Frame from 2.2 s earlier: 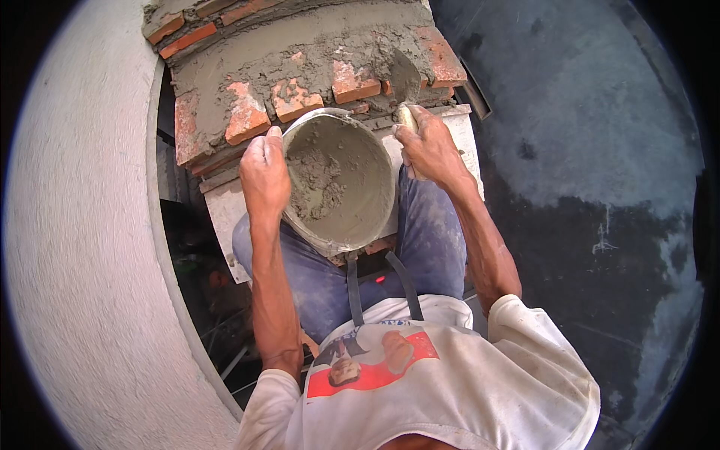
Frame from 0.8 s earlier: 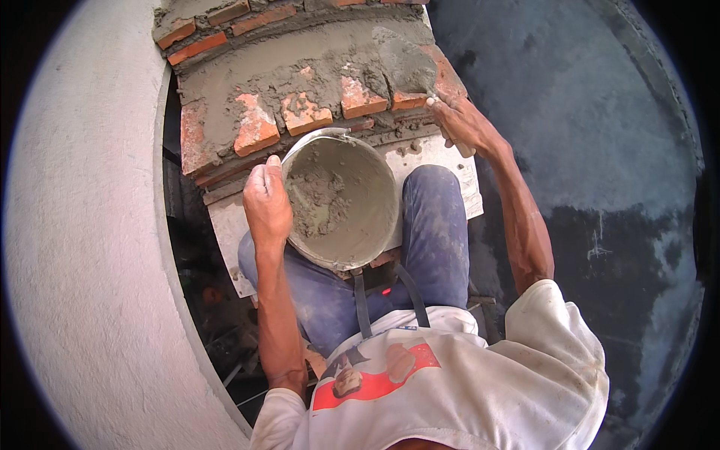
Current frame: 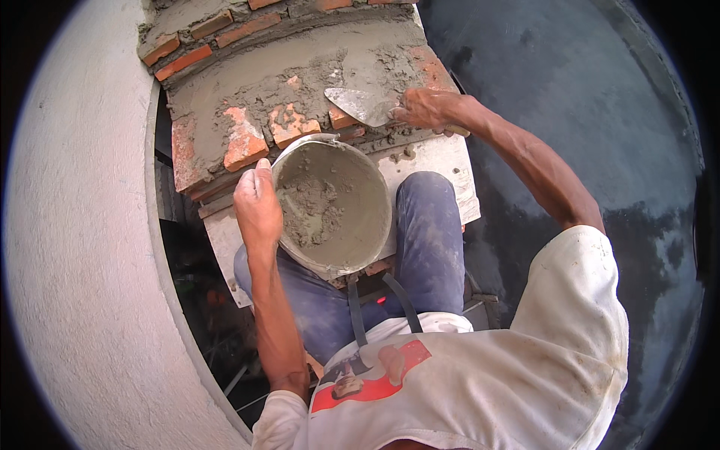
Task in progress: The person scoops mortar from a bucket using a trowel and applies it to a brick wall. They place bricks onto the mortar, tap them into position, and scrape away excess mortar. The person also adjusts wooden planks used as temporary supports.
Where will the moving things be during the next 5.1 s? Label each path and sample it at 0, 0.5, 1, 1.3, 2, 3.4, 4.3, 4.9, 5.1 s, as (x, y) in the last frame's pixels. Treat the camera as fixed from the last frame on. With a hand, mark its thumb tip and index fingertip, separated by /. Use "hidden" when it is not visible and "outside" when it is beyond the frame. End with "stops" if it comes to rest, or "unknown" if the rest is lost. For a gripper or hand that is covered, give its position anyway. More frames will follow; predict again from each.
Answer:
grey-green mortar bucket: (331, 207) (336, 215) (348, 221) (346, 221) (351, 225) (330, 216) (279, 221) (259, 290) (258, 313)
steel trowel with wooden handle: (377, 110) (358, 180) (367, 217) (343, 227) (344, 249) (402, 57) (443, 151) (415, 169) (413, 173)
left hand: (262, 161)/(266, 187) (296, 152)/(288, 179) (321, 159)/(310, 183) (315, 159)/(303, 182) (302, 184)/(301, 210) (266, 182)/(271, 206) (166, 217)/(195, 208) (136, 306)/(159, 312) (113, 314)/(138, 329)
right hand: (400, 115)/(414, 116) (394, 216)/(389, 196) (397, 253)/(398, 228) (383, 253)/(373, 224) (377, 271)/(376, 264) (427, 69)/(440, 77) (452, 173)/(460, 173) (432, 184)/(434, 171) (431, 186)/(431, 173)

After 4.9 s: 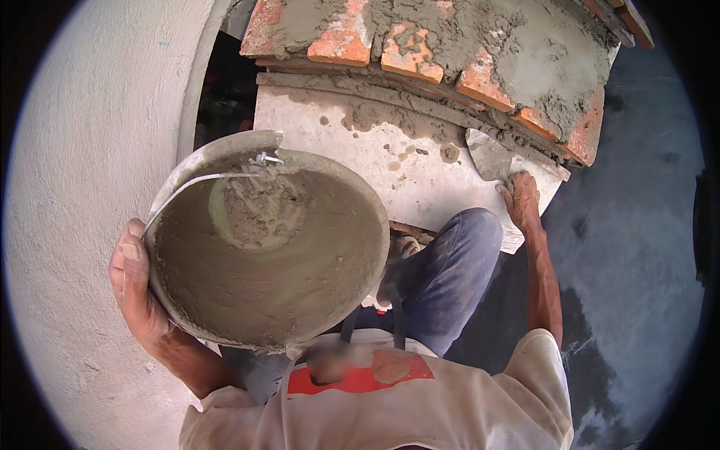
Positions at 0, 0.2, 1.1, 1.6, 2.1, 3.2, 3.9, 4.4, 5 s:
grey-green mortar bucket: (267, 242) (255, 269) (214, 312) (259, 328) (300, 357) (308, 343) (324, 316) stops
steel trowel with wooden handle: (495, 163) (491, 164) (487, 168) (487, 270) (465, 257) (519, 347) (582, 171) (536, 220) (526, 222)
wide white board: (394, 160) (394, 160) (394, 160) (394, 160) (407, 175) (444, 207) (456, 33) (449, 52) (449, 52)
left hand: (128, 234)/(153, 234) (103, 244)/(128, 251) (118, 299)/(118, 321) (191, 351)/(196, 365) (257, 354)/(257, 364) (270, 337)/(269, 342) (275, 323)/(288, 320) (277, 323)/(288, 320) (279, 324)/(285, 327)
right hand: (499, 190)/(510, 180) (497, 189)/(506, 178) (495, 193)/(504, 184) (479, 251)/(473, 249) (490, 241)/(480, 231) (562, 321)/(553, 301) (610, 141)/(603, 128) (509, 215)/(513, 221) (501, 221)/(505, 232)

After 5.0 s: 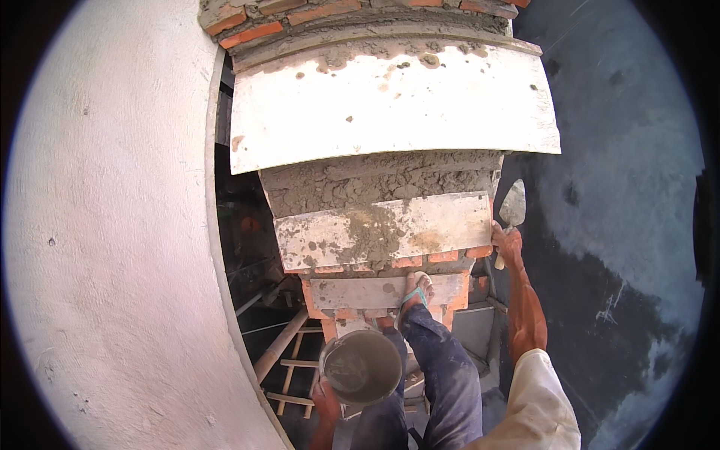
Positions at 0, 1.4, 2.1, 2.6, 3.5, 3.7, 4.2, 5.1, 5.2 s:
grey-green mortar bucket: (361, 367) (360, 371) (359, 361) (361, 359) (347, 327) (344, 323) (348, 313) (360, 341) (362, 350)
steel trowel with wooden handle: (511, 216) (470, 260) (445, 272) (528, 255) (503, 180) (536, 171) (412, 63) (427, 69) (427, 69)
narrow mortar-stained wooden plank: (382, 231) (384, 232) (389, 240) (403, 194) (390, 88) (362, 88) stops
small grey stone chip: hidden hidden hidden hidden hidden hidden hidden (298, 173) (306, 193)
left hand: (323, 379)/(329, 383) (322, 383)/(326, 386) (320, 376)/(328, 376) (321, 376)/(330, 372) (313, 350)/(321, 344) (314, 346)/(322, 341) (319, 338)/(329, 334) (335, 370)/(338, 366) (331, 374)/(333, 372)
right hand: (488, 225)/(498, 234) (450, 236)/(443, 235) (451, 239)/(446, 237) (549, 211)/(534, 194) (505, 148)/(504, 152) (515, 154)/(512, 157) (396, 109)/(396, 92) (299, 188)/(300, 174) (300, 209)/(307, 204)

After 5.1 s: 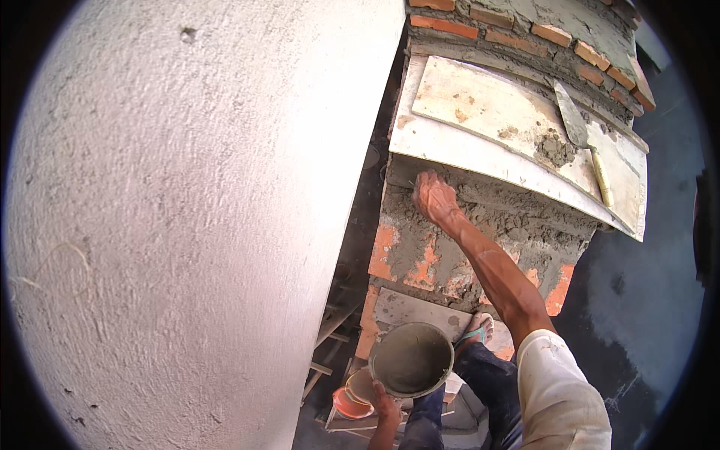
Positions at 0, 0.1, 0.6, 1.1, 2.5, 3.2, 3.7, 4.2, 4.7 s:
grey-green mortar bucket: (411, 360) (410, 369) (393, 376) (398, 372) (426, 325) (424, 316) (433, 318) stops
steel trowel with wooden handle: (581, 135) (581, 135) (581, 135) hidden hidden (525, 282) (536, 243) (527, 237) (530, 222)
small grey stone chip: (424, 177) (433, 200) hidden hidden hidden hidden hidden hidden hidden
left hand: (377, 382)/(376, 378) (372, 384)/(369, 383) (355, 388)/(355, 388) (354, 390)/(363, 382) (391, 320)/(398, 322) (390, 294)/(395, 297) (403, 290)/(406, 297) stops
right hand: (421, 192)/(425, 179) (423, 213)/(428, 210) unknown

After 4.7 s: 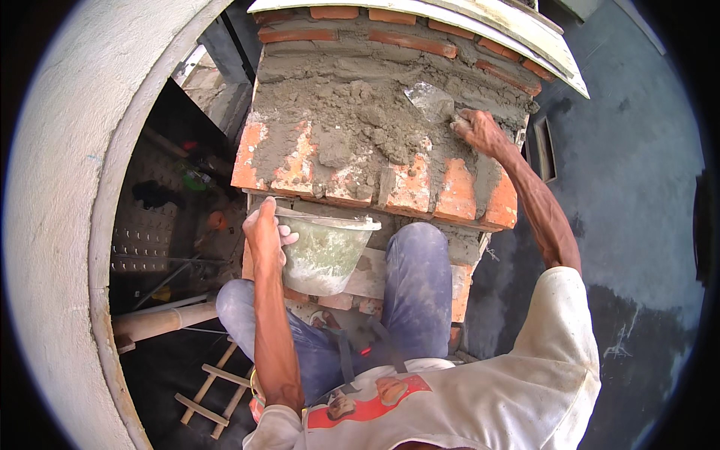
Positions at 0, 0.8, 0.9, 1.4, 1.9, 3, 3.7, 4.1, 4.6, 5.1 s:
steel trowel with wooden handle: (438, 107) (412, 107) (429, 84) (383, 100) (339, 195) (343, 68) (292, 76) (329, 139) (340, 105) (323, 114)
left hand: (269, 198)/(274, 212) (262, 205)/(267, 215) (261, 205)/(266, 215) (266, 202)/(272, 208) (263, 207)/(268, 212) (253, 220)/(259, 223) (255, 214)/(262, 216) (254, 215)/(258, 220) (258, 213)/(264, 217) (255, 214)/(266, 219)
right hand: (462, 129)/(465, 115) (447, 122)/(439, 104) (453, 108)/(446, 88) (408, 113)/(402, 94) (382, 203)/(376, 184) (381, 87)/(373, 74) (333, 84)/(323, 76) (382, 145)/(361, 132) (359, 110)/(362, 114) (342, 121)/(344, 128)

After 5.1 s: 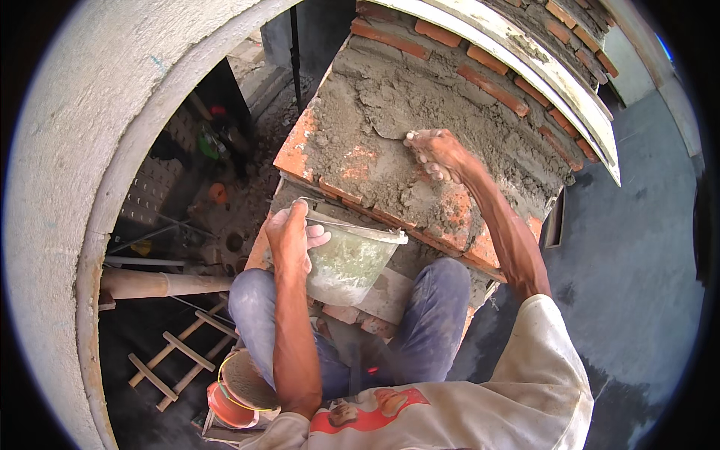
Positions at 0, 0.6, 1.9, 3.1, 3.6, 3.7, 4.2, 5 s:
steel trowel with wooden handle: (389, 126) (371, 100) (538, 213) (501, 168) (528, 187) (562, 210) (543, 212) (407, 229)
left hand: (296, 202)/(302, 211) (298, 201)/(305, 210) (290, 235)/(295, 244) (304, 222)/(308, 231) (288, 224)/(293, 230) (293, 221)/(298, 226) (309, 219)/(314, 223) (314, 215)/(318, 224)
right hand: (407, 139)/(403, 146) (387, 119)/(391, 117) (544, 229)/(543, 245) (517, 194)/(526, 193) (540, 213)/(547, 215) (558, 228)/(563, 233) (539, 225)/(539, 238) (434, 240)/(443, 230)

